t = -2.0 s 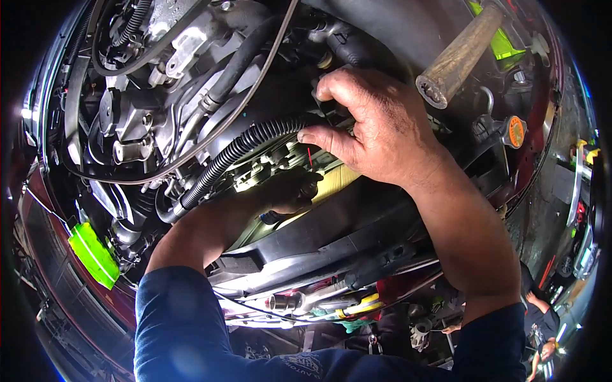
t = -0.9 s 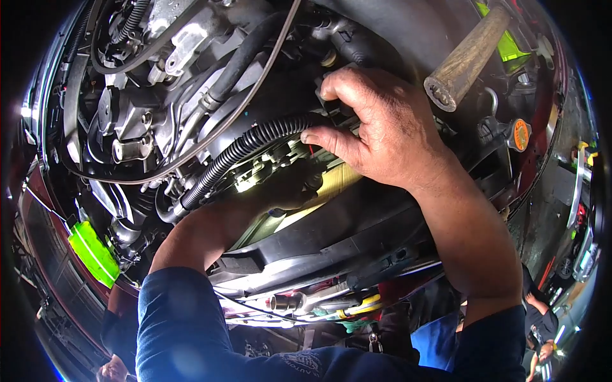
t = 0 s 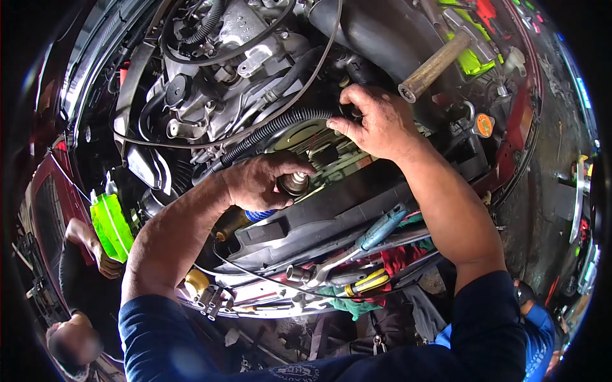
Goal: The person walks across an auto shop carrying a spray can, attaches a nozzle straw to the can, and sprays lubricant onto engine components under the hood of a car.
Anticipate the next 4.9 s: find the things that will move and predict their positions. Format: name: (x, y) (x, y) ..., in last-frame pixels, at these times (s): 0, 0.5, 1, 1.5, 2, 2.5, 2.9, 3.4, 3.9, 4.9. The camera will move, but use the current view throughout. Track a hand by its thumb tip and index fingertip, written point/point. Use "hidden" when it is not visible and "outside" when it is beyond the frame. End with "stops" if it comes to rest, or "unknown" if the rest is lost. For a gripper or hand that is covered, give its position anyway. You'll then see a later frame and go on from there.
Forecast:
blue spray can with red straw: (279, 194) (274, 203) (206, 313) (226, 334) (292, 351) (285, 366) (316, 364) (330, 199) (213, 226) (325, 164)
left hand: (287, 200)/(314, 170) (271, 221)/(310, 184) (151, 323)/(97, 244) (270, 336)/(192, 328) (340, 356)/(271, 336) (314, 371)/(235, 349) (247, 316)/(212, 298) (235, 196)/(187, 169) (210, 165)/(170, 143) (214, 160)/(175, 140)
right hand: (331, 121)/(345, 98) (332, 121)/(345, 98) (332, 121)/(344, 97) (334, 262)/(295, 191) (311, 348)/(264, 375) (299, 348)/(255, 375) (332, 365)/outside (366, 209)/(322, 89) (262, 236)/(173, 248) (336, 174)/(311, 160)

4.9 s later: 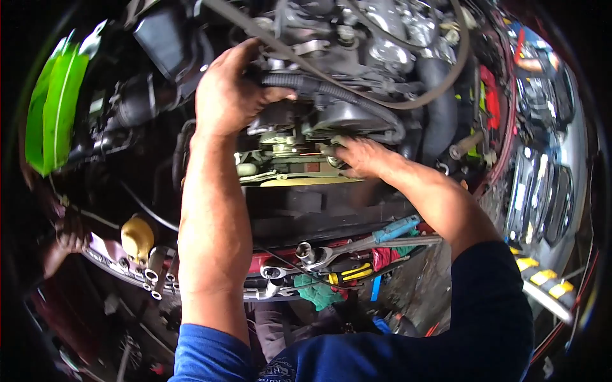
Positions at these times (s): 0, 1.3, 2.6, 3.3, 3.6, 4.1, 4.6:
right hand: (344, 171)/(328, 148) (338, 164)/(324, 142) (341, 154)/(332, 142) (339, 151)/(337, 138) (338, 150)/(328, 138) (350, 160)/(327, 144) (365, 175)/(352, 130)

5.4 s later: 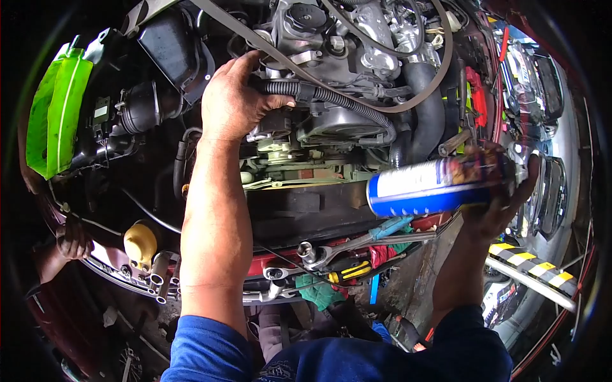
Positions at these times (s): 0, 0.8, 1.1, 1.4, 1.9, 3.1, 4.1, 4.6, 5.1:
blue spray can with red straw: (435, 187) (470, 203) (448, 221) (435, 237) (425, 209) (443, 230) (379, 265) (380, 262) (381, 259)
left hand: (290, 101)/(261, 52) (289, 104)/(259, 55) (292, 102)/(262, 53) (291, 102)/(262, 51) (290, 102)/(261, 53) (285, 114)/(268, 56) (343, 286)/(363, 213) (396, 282)/(413, 216) (376, 276)/(407, 192)
right hand: (513, 187)/(542, 161) (514, 194)/(512, 176) (501, 199)/(501, 186) (451, 228)/(469, 192) (408, 209)/(415, 169) (432, 232)/(451, 178) (416, 271)/(428, 233) (415, 259)/(434, 238) (413, 188)/(428, 158)

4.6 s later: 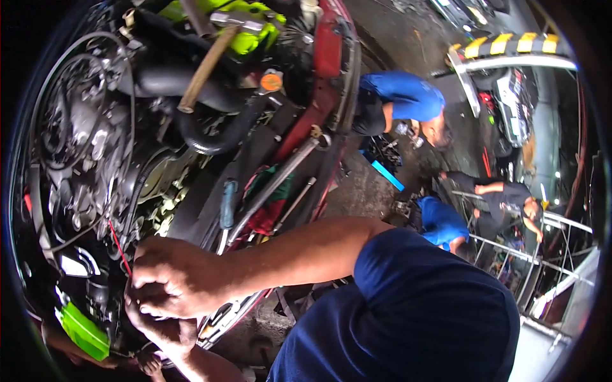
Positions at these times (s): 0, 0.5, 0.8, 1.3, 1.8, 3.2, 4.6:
blue spray can with red straw: (153, 308) (148, 309) (115, 288) (131, 240) (147, 222) (184, 211) (185, 217)
left hand: (181, 306)/(124, 289) (152, 320)/(100, 306) (140, 297)/(86, 284) (149, 251)/(126, 223) (156, 235)/(149, 201) (188, 205)/(186, 201) (196, 210)/(190, 208)
right hand: (150, 303)/(143, 285) (153, 219)/(135, 192) (151, 176)/(143, 160) (143, 160)/(143, 142) stops

